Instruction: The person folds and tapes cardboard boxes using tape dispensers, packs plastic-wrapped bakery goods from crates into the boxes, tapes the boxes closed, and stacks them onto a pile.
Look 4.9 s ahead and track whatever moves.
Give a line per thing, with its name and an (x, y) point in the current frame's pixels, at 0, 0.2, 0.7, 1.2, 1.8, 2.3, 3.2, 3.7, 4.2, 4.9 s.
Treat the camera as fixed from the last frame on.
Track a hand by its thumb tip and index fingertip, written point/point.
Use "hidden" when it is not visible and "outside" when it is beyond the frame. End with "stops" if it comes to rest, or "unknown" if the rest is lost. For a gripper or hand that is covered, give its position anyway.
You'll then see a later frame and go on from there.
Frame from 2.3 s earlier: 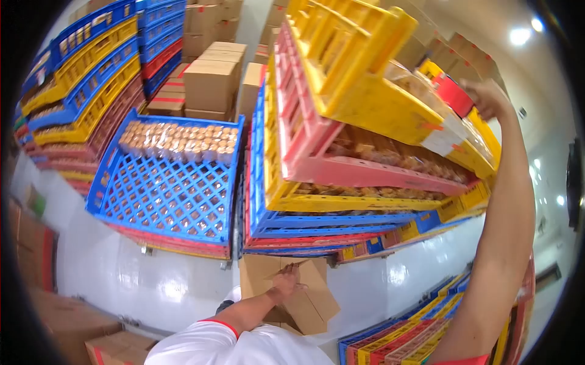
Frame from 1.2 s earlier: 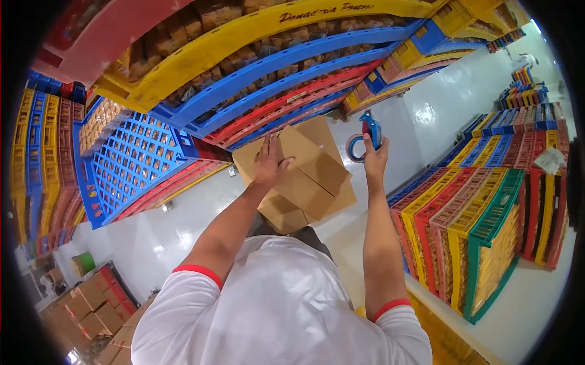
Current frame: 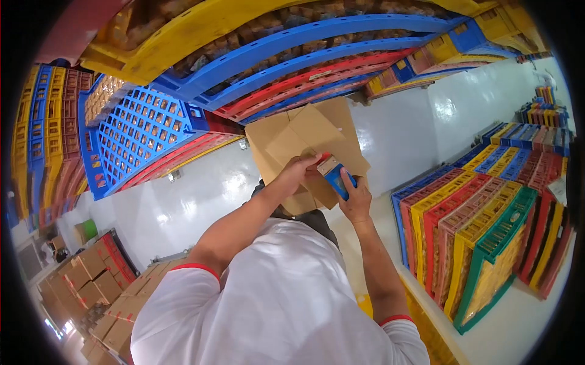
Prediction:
blue tape dispenser with red tape: (335, 175) (318, 155) (296, 136) (341, 180) (383, 215) (373, 200) (462, 135) hidden hidden hidden
cardboard box with red tape: (315, 157) (315, 157) (310, 160) (317, 156) (327, 164) (341, 171) (327, 165) (316, 161) (319, 164) (312, 167)
left hand: (317, 152)/(325, 157) (300, 135)/(302, 139) (282, 120)/(276, 121) (293, 119)/(290, 117) (345, 199)/(356, 177) (346, 206)/(359, 188) (307, 145)/(293, 116) (300, 141)/(290, 116) (300, 141)/(296, 128) (288, 163)/(278, 160)
right hand: (338, 191)/(342, 167) (324, 175)/(326, 151) (301, 153)/(299, 126) (343, 192)/(342, 167) (383, 227)/(383, 204) (378, 198)/(383, 196) (467, 144)/(464, 129) unknown

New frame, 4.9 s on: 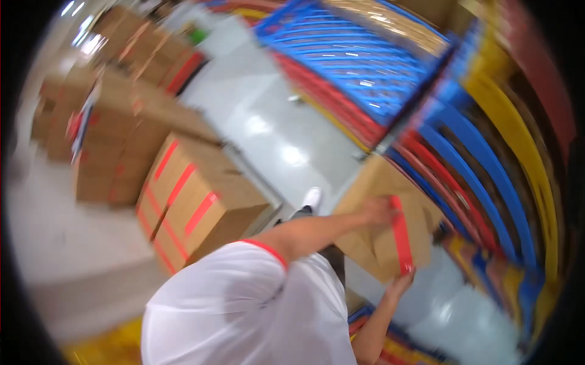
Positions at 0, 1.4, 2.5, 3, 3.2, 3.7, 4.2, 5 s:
cardboard box with red tape: (400, 233) (111, 204) (118, 217) (136, 211) (130, 213) stops
left hand: (399, 212)/(392, 202) (113, 209)/(112, 211) (122, 244)/(125, 239) (132, 240)/(137, 241) (135, 232)/(142, 235) (140, 232)/(136, 240) (144, 233)/(141, 238) (153, 231)/(146, 227)
right hand: (415, 265)/(409, 257) (130, 184)/(136, 177) (136, 196)/(143, 196) (138, 186)/(141, 185) (146, 187)/(151, 189) (146, 183)/(151, 184) (147, 188)/(152, 188) (187, 197)/(190, 192)

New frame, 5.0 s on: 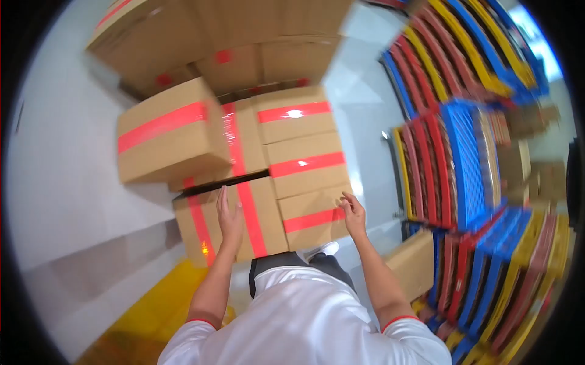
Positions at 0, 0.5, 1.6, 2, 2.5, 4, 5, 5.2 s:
plain folding cardboard box: (409, 266) (409, 266) (411, 278) (450, 285) (442, 286) (450, 278) (446, 302) (450, 298)
left hand: (237, 205)/(223, 189) (380, 266)/(386, 256) (405, 260)/(405, 251) (470, 248)/(462, 243) (460, 299)/(470, 280) (460, 298)/(469, 280) (458, 305)/(469, 298) (458, 299)/(470, 288)
right hand: (343, 200)/(342, 193) (381, 286)/(380, 284) (399, 316)/(398, 318) (432, 326)/(437, 322) (452, 308)/(452, 302) (459, 299)/(459, 293) (460, 320)/(463, 320) (457, 319)/(463, 319)

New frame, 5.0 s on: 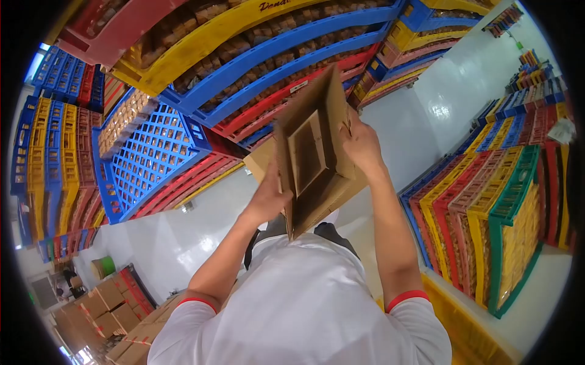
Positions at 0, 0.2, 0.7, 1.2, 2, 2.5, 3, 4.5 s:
plain folding cardboard box: (315, 153) (303, 155) (307, 158) (312, 155) (304, 161) (292, 160) hidden (296, 158)
left hand: (292, 193)/(281, 147) (283, 187)/(262, 148) (269, 156)/(256, 123) (295, 179)/(293, 148) (280, 137)/(265, 121) (279, 134)/(260, 117) unknown
right hand: (343, 128)/(347, 106) (330, 175)/(331, 155) (297, 172)/(307, 174) (298, 164)/(292, 146) (306, 33)/(310, 6) unknown

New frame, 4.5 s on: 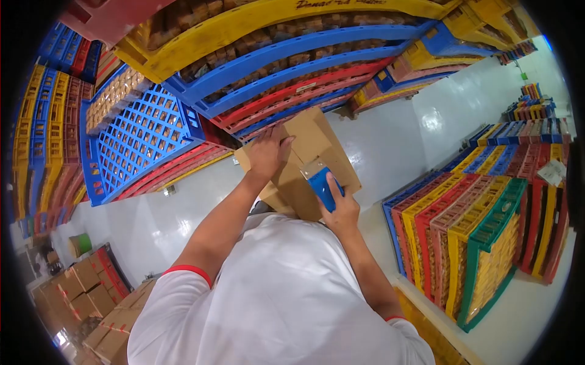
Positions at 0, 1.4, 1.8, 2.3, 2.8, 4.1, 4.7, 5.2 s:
plain folding cardboard box: (297, 164) (288, 166) (292, 170) (307, 164) (318, 171) (305, 188) (302, 189) (292, 178)
blue tape dispenser with clear tape: (323, 185) (290, 143) (300, 157) (343, 218) (342, 216) (359, 190) (358, 134) (363, 183)
left hand: (290, 138)/(279, 122) (272, 118)/(265, 117) (279, 119)/(273, 130) (324, 210)/(332, 176) (326, 215)/(349, 202) (324, 161)/(298, 162) (315, 155)/(289, 161) (295, 144)/(278, 140)
right hand: (323, 200)/(332, 175) (288, 156)/(291, 131) (300, 172)/(304, 148) (345, 234)/(350, 212) (346, 234)/(348, 214) (369, 183)/(367, 183) (360, 141)/(378, 130) (355, 196)/(379, 187)

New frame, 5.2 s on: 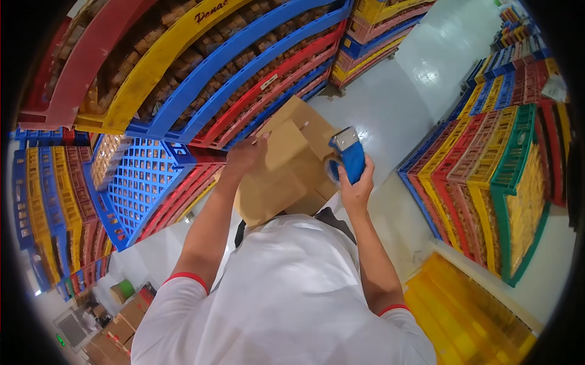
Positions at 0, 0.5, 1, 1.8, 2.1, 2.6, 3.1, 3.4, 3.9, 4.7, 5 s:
plain folding cardboard box: (277, 173) (263, 173) (279, 172) (280, 170) (287, 168) (284, 167) (281, 168) (283, 165) (271, 181) (275, 175) (280, 172)
blue tape dispenser with clear tape: (346, 157) (333, 168) (311, 142) (338, 180) (352, 204) (353, 191) (349, 167) (329, 126) (309, 141) (304, 103) (342, 180)
left hand: (269, 140)/(255, 141) (311, 136)/(316, 139) (289, 112)/(286, 109) (298, 106)/(302, 114) (306, 113)/(304, 109) (335, 180)/(338, 146) (323, 177)/(343, 147) (327, 174)/(340, 139) (283, 128)/(278, 132) (294, 121)/(288, 129) (303, 121)/(292, 127)
right hand: (339, 173)/(362, 156) (333, 188)/(348, 155) (312, 161)/(317, 129) (337, 196)/(343, 168) (352, 218)/(357, 196) (357, 200)/(361, 185) (351, 166)/(349, 167) (332, 127)/(333, 131) (314, 154)/(325, 133) (313, 95)/(315, 98) (344, 169)/(344, 170)

